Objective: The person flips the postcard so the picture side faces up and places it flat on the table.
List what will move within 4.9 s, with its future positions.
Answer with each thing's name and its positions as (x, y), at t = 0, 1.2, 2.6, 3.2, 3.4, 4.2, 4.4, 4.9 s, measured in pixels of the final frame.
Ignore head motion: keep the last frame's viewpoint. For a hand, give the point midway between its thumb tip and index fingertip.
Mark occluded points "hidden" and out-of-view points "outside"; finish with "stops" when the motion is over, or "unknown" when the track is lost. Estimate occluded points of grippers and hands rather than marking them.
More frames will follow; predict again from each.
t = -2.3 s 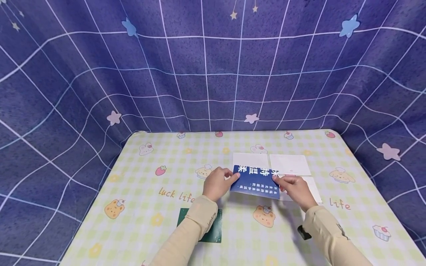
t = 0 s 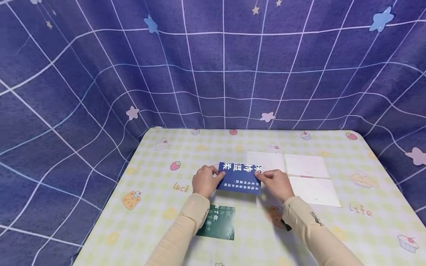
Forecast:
blue postcard with white text: (239, 177) (210, 180) (204, 187) stops
left hand: (217, 175) (189, 179) (182, 187) (182, 186) (181, 185) (206, 174) (214, 171) (231, 170)
right hand: (252, 178) (223, 185) (215, 190) (216, 192) (218, 191) (239, 183) (246, 182) (263, 180)

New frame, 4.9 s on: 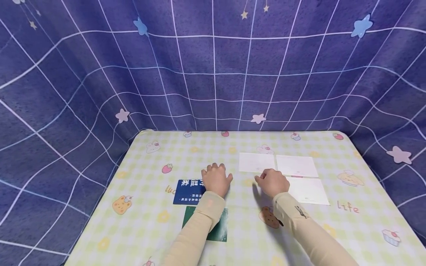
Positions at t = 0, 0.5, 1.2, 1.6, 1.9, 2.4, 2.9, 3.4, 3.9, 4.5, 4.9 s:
left hand: (223, 172) (233, 172) (251, 175) (263, 178) (270, 179) (277, 182) (281, 184) stops
right hand: (255, 180) (265, 179) (283, 179) (295, 180) (300, 181) (309, 183) (313, 184) (315, 185) (315, 187) (316, 187) (319, 191)

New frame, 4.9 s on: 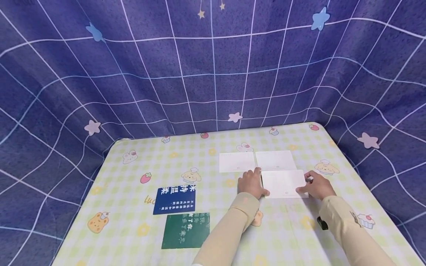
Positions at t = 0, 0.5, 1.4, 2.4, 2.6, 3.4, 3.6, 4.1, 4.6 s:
green postcard with white back: (284, 184) (284, 184) (284, 184) (272, 180) (268, 180) (250, 181) (245, 182) (235, 185) (230, 189)
left hand: (260, 182) (262, 187) (260, 189) (248, 183) (245, 182) (228, 183) (223, 184) (214, 188) (209, 192)
right hand: (297, 185) (296, 184) (297, 186) (287, 183) (284, 182) (267, 181) (263, 182) (253, 185) (248, 189)

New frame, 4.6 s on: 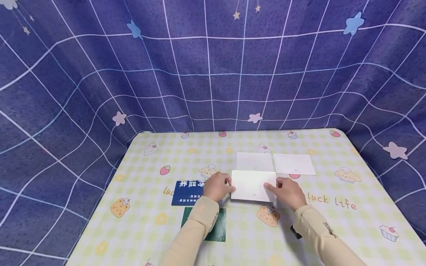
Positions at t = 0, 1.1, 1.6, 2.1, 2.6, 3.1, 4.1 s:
right hand: (267, 188) (277, 186) (270, 190) (269, 191) (270, 190) (271, 189) (259, 187)

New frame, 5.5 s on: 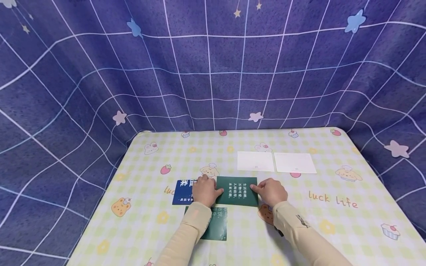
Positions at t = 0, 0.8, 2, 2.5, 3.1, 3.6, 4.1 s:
left hand: (215, 191) (215, 190) (217, 186) (229, 182) (237, 175) (240, 168) (240, 162)
right hand: (249, 191) (249, 191) (251, 193) (254, 188) (259, 181) (262, 172) (265, 164)

